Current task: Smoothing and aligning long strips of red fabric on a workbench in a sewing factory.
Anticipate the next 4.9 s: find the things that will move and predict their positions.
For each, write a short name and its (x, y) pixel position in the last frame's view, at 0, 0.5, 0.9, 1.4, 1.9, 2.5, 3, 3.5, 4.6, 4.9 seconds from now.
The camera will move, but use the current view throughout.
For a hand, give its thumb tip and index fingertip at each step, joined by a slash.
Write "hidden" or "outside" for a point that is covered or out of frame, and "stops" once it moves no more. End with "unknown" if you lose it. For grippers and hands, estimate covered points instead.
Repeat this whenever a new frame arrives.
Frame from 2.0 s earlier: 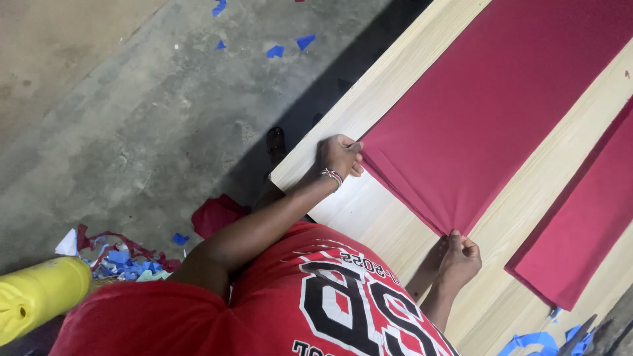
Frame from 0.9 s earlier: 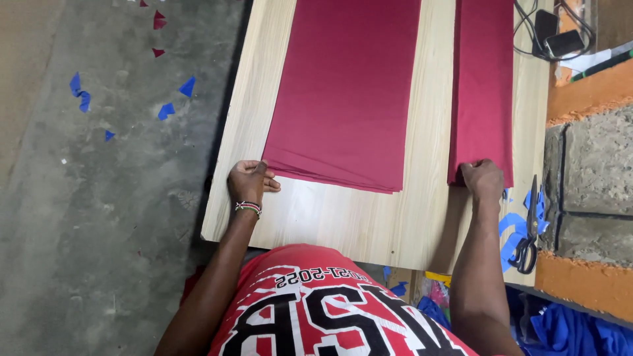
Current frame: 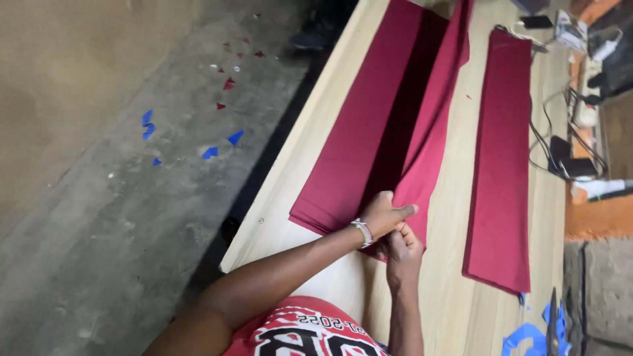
red fabric strip: (437, 114) (402, 111) (405, 134) (380, 146) (368, 150) (362, 157) (355, 160) (359, 152) stops
red fabric strip: (502, 163) (502, 163) (502, 163) (502, 163) (502, 163) (502, 163) (502, 163) (498, 171) (431, 131) (394, 131)
left hand: (413, 208)/(397, 211) (383, 172)/(364, 186) (338, 201)/(333, 203) (314, 214)/(309, 209) (302, 214)/(305, 215) (301, 214)/(302, 218) (298, 215)/(300, 219) (293, 219)/(299, 225) (418, 190)/(409, 196) (370, 158)/(362, 169)
right hand: (390, 230)/(385, 233) (426, 201)/(427, 186) (436, 242)/(433, 243) (423, 256)/(424, 266) (421, 261)/(419, 264) (416, 260)/(417, 267) (416, 261)/(418, 268) (490, 262)/(498, 267) (413, 206)/(381, 197) (440, 185)/(433, 175)

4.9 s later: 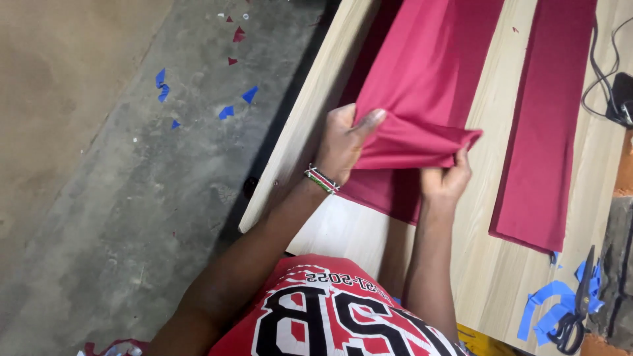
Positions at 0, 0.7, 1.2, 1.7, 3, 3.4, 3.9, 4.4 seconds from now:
red fabric strip: (410, 79) (401, 108) (388, 106) (389, 112) (430, 98) stops
red fabric strip: (546, 124) (546, 124) (546, 124) (546, 124) (546, 124) (547, 147) (569, 126) (539, 77)
left hand: (382, 113)/(372, 126) (323, 165)/(319, 166) (311, 168)/(311, 169) (310, 167)/(307, 170) (310, 168)/(306, 172) (304, 172)/(304, 173) (300, 169)/(302, 168) (487, 118)/(470, 123)
right hand: (465, 140)/(458, 129) (434, 215)/(435, 219) (428, 216)/(431, 221) (432, 216)/(435, 221) (512, 181)/(521, 178) (518, 202)/(527, 208) (567, 206)/(575, 218) (450, 166)/(446, 164)

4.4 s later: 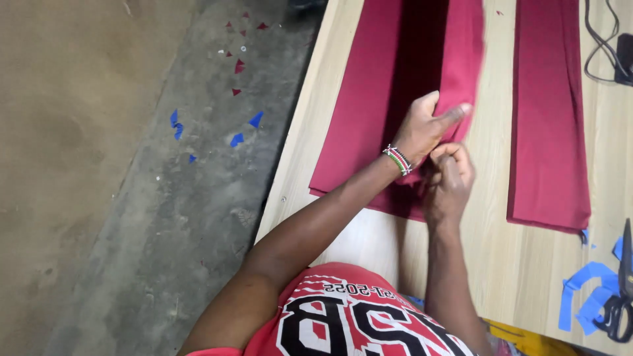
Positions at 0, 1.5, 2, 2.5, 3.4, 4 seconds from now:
red fabric strip: (460, 69) (368, 114) (351, 121) (347, 125) (395, 118) (330, 129)
left hand: (464, 108)/(450, 115) (328, 180)/(327, 178) (316, 183)/(317, 184) (314, 185)/(314, 186) stops
right hand: (435, 160)/(432, 159) (454, 199)/(457, 204) (443, 210)/(446, 212) (442, 210)/(445, 213) (444, 152)/(453, 151) (461, 161)/(472, 153)

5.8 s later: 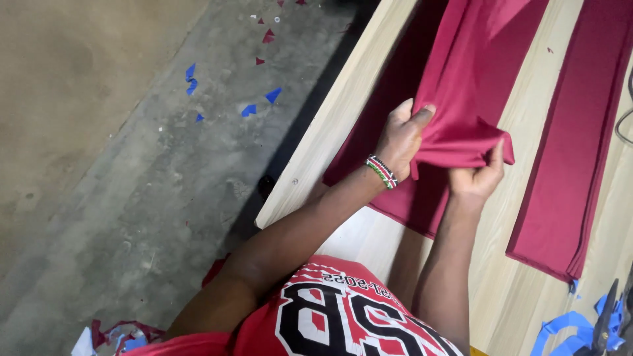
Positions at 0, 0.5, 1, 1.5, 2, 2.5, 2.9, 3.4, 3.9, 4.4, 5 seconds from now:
red fabric strip: (465, 84) (456, 114) (454, 112) (444, 115) (435, 118) (429, 119) (459, 132) stops
red fabric strip: (574, 143) (574, 143) (574, 143) (574, 143) (574, 143) (574, 143) (574, 143) outside outside (608, 98) (540, 120)
left hand: (430, 106)/(432, 100) (366, 168)/(365, 168) (371, 154)/(365, 155) (342, 169)/(341, 168) (332, 173)/(335, 172) (331, 171)/(330, 175) (324, 182)/(322, 179) (324, 184)/(325, 187) (314, 180)/(318, 182) (450, 151)/(446, 149) (401, 110)/(401, 112)
right hand: (501, 135)/(491, 127) (475, 207)/(475, 206) (477, 213)/(480, 219) (465, 223)/(464, 228) (454, 226)/(456, 231) (451, 228)/(456, 234) (512, 247)/(510, 250) (531, 248)/(539, 248) (550, 236)/(551, 249) (425, 177)/(422, 173) (514, 170)/(508, 158)

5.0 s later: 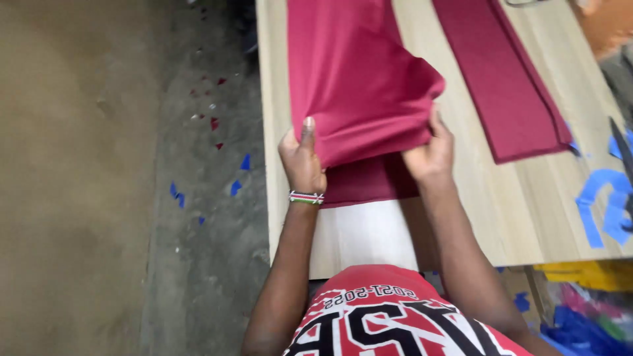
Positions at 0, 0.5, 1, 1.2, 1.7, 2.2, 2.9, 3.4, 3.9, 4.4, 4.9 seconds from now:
red fabric strip: (356, 79) (322, 107) (302, 127) (294, 134) (295, 139) (280, 146) (298, 123) stops
red fabric strip: (500, 79) (500, 79) (500, 79) (500, 79) (500, 79) (500, 79) (495, 66) (483, 60) (402, 58) (400, 49) (400, 68)
left hand: (309, 122)/(310, 123) (312, 172)/(309, 181) (317, 192)/(317, 193) (315, 196)/(315, 194) (312, 195)/(313, 199) (307, 197)/(310, 203) (303, 201)/(305, 205) (297, 207)/(300, 206) (405, 119)/(397, 119) (411, 123)/(400, 127) (399, 128)/(389, 131)
right hand: (431, 104)/(421, 97) (425, 161)/(429, 164) (435, 172)/(443, 182) (439, 177)/(439, 180) (439, 178)/(444, 180) (436, 182)/(443, 181) (525, 135)/(533, 139) (516, 125)/(528, 137) (396, 145)/(393, 152) (417, 138)/(388, 162) (468, 113)/(459, 111)

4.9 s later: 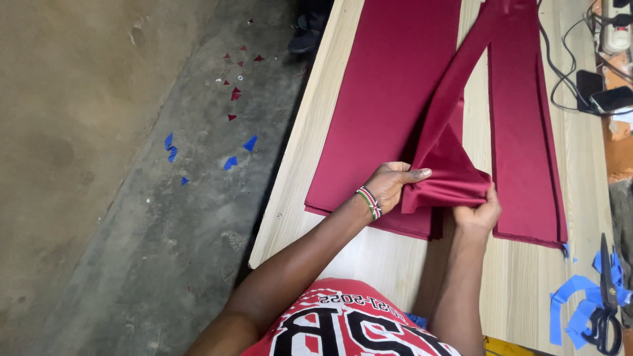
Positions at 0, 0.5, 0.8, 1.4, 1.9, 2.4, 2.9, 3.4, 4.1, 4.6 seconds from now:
red fabric strip: (452, 119) (431, 109) (414, 112) (409, 96) (402, 120) (400, 120) (397, 121) (397, 118) (389, 128) (389, 128)
red fabric strip: (524, 133) (524, 133) (524, 133) (524, 133) (524, 133) (524, 133) (524, 133) (524, 133) (515, 129) (496, 115)
left hand: (430, 171)/(418, 170) (388, 168)/(383, 167) (357, 161)/(346, 161) (335, 171)/(333, 170) (329, 192)/(329, 190) (317, 194)/(319, 196) (314, 194)/(313, 197) (312, 196)/(310, 200) (311, 197)/(309, 199) (302, 202)/(304, 199)
right hand: (492, 182)/(484, 177) (495, 216)/(501, 207) (476, 211)/(473, 211) (465, 212)/(464, 212) (454, 223)/(456, 227) (444, 224)/(445, 227) (439, 224)/(442, 229) (439, 223)/(442, 233) (511, 216)/(523, 224) (537, 203)/(539, 216)

